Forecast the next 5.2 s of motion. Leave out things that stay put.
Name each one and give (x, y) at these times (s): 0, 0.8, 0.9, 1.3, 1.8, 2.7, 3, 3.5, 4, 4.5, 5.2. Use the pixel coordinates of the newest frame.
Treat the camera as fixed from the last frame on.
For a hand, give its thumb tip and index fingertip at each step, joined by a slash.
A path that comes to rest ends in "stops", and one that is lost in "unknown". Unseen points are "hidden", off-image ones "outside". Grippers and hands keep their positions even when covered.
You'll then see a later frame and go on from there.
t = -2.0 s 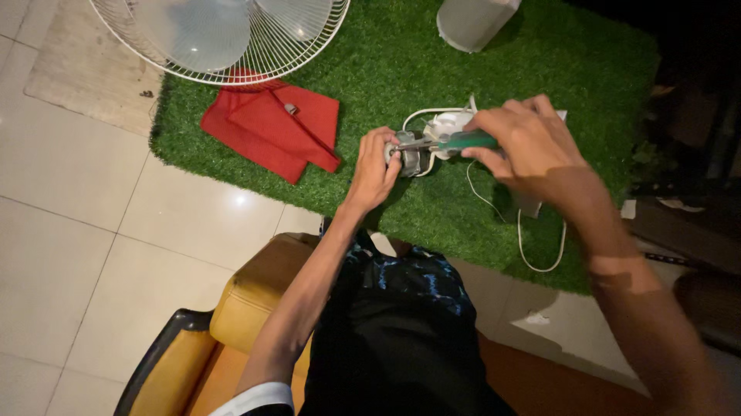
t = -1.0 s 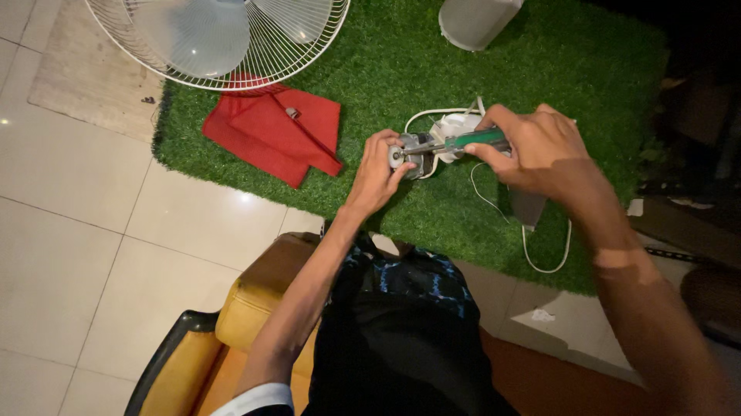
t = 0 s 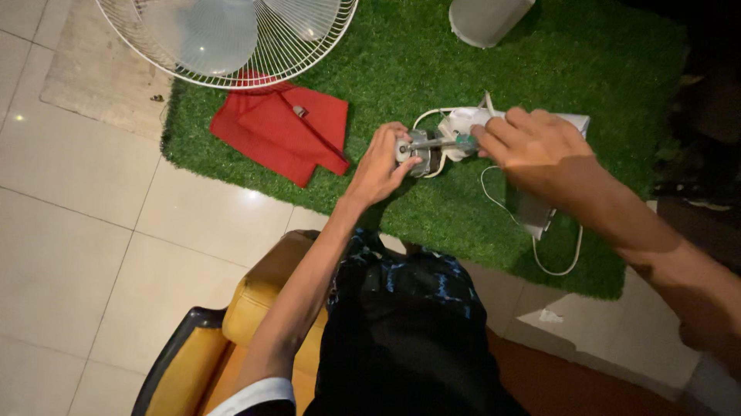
white fan stand with motor: (477, 129) (475, 132) (475, 132) (474, 125) (475, 126) (476, 128) (475, 132) (472, 127) (470, 129) (471, 123) (497, 93)
left hand: (418, 160)/(403, 137) (416, 161)/(403, 138) (417, 162)/(403, 138) (418, 155)/(404, 133) (416, 155)/(403, 133) (418, 158)/(406, 131) (416, 170)/(399, 113) (415, 169)/(399, 118) (416, 171)/(387, 106) (415, 170)/(386, 106) (417, 163)/(377, 103)
right hand: (500, 150)/(479, 127) (476, 152)/(478, 138) (474, 152)/(477, 141) (480, 146)/(478, 119) (473, 153)/(479, 131) (473, 147)/(476, 126) (487, 155)/(486, 126) (478, 150)/(478, 133) (489, 151)/(486, 123) (468, 143)/(473, 123) (466, 126)/(489, 138)

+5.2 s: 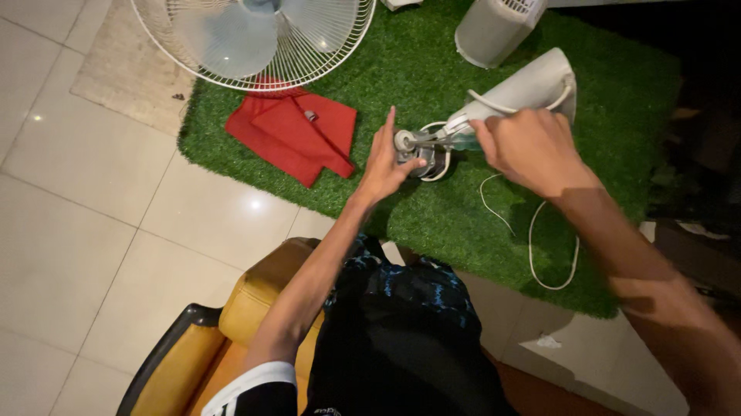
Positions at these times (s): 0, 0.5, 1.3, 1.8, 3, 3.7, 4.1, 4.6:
green-handled screwdriver: (462, 138) (462, 124) (458, 116) (457, 112) (468, 135) (569, 64) (579, 45) (568, 33)
white fan stand with motor: (504, 103) (491, 122) (489, 134) (499, 138) (502, 119) (511, 112) (513, 108) (511, 95)
left hand: (425, 166)/(390, 107) (429, 171)/(393, 108) (431, 175)/(392, 110) (429, 176)/(394, 112) (427, 171)/(406, 118) (427, 166)/(413, 132) (427, 165)/(414, 130) (425, 158)/(412, 125)
right hand: (473, 125)/(495, 139) (486, 134)/(482, 111) (476, 123)/(474, 99) (473, 117)/(484, 84) (480, 136)/(505, 128) (621, 76)/(609, 76) (603, 64)/(587, 86) (591, 52)/(575, 68)

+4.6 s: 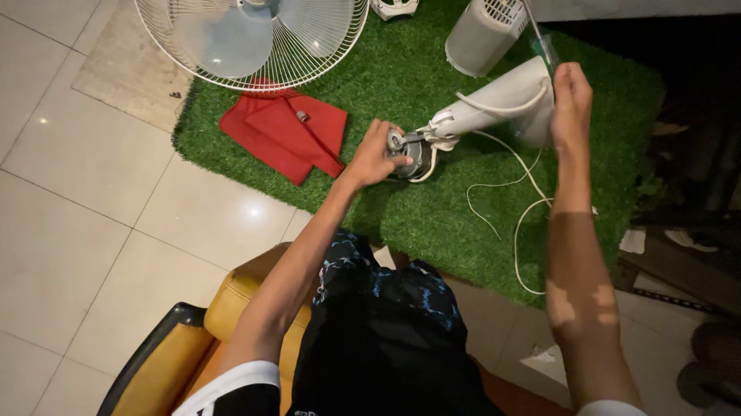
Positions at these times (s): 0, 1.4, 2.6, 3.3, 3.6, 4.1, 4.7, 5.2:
green-handled screwdriver: (543, 49) (592, 81) (617, 128) (591, 162) (589, 164) (601, 158) (609, 138) (634, 129)
white fan stand with motor: (492, 105) (521, 102) (554, 132) (547, 146) (547, 147) (547, 152) (543, 138) (551, 120)
left hand: (411, 164)/(399, 132) (416, 145)/(387, 115) (468, 150)/(454, 91) (472, 145)/(456, 89) (473, 146)/(458, 91) (465, 152)/(459, 92) (452, 143)/(438, 88) (450, 122)/(433, 56)
right hand: (564, 65)/(550, 81) (554, 110)/(573, 109) (586, 147)/(587, 149) (564, 164)/(562, 179) (564, 166)/(560, 177) (573, 173)/(564, 173) (567, 160)/(573, 158) (586, 153)/(593, 140)

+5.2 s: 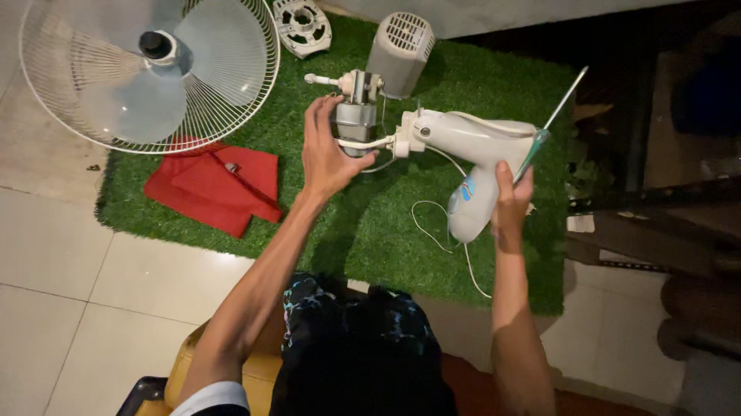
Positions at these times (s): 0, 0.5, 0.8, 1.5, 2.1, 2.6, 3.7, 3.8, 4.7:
green-handled screwdriver: (541, 135) (614, 76) (650, 39) (526, 103) (431, 171) (393, 195) (491, 184) (495, 183) (475, 178)
white fan stand with motor: (463, 139) (485, 117) (496, 107) (469, 125) (408, 141) (394, 157) (411, 174) (412, 175) (404, 175)
left hand: (371, 154)/(336, 98) (383, 160)/(324, 109) (409, 167)/(345, 132) (411, 181)/(349, 141) (365, 173)/(299, 126) (347, 179)/(300, 145) (358, 136)/(368, 108) (354, 137)/(364, 108) (346, 135)/(363, 130)
right hand: (502, 164)/(510, 149) (540, 141)/(569, 114) (547, 120)/(591, 117) (504, 146)/(556, 129) (427, 180)/(482, 171) (398, 190)/(440, 187) (465, 192)/(480, 197) (477, 205)/(495, 207) (554, 177)/(539, 158)

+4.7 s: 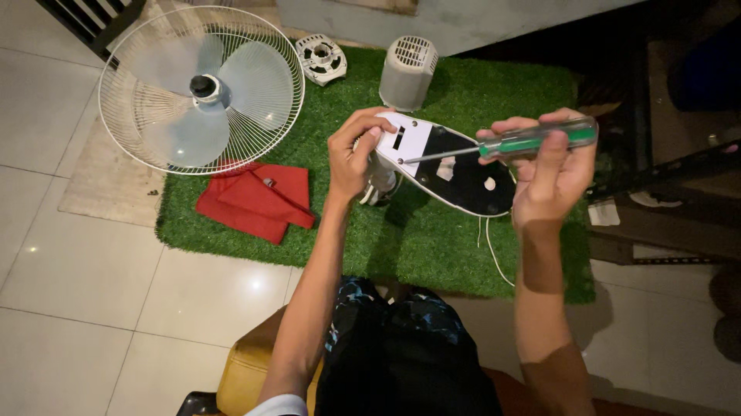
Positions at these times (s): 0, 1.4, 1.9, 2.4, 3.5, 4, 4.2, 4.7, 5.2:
green-handled screwdriver: (492, 147) (470, 129) (498, 133) (498, 145) (501, 146) (515, 152) stops
white fan stand with motor: (428, 163) (438, 162) (442, 162) (443, 165) (451, 173) stops
left hand: (375, 133)/(389, 128) (392, 136)/(396, 128) (409, 130)/(412, 125) (411, 132)/(415, 128) (433, 173)/(438, 161) (430, 169)/(435, 160) (430, 168)/(434, 158) stops
right hand: (560, 131)/(545, 122) (477, 108)/(512, 101) (522, 100)/(540, 101) (515, 132)/(529, 128) (538, 121)/(546, 116) (541, 156)/(544, 135) (550, 151)/(559, 144) (531, 155)/(550, 140) (534, 163)/(545, 146)

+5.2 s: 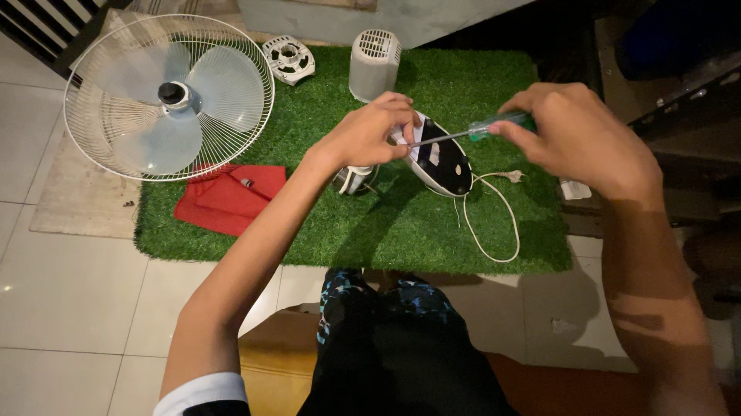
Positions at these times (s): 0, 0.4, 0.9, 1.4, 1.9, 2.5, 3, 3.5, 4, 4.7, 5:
right hand: (498, 133)/(507, 117) (496, 135)/(508, 115) (488, 135)/(500, 103) (485, 147)/(495, 106) (491, 144)/(501, 110) (492, 149)/(501, 123) (491, 147)/(502, 118) (493, 146)/(504, 114) (499, 145)/(504, 119) (501, 146)/(505, 122) (503, 150)/(500, 119)

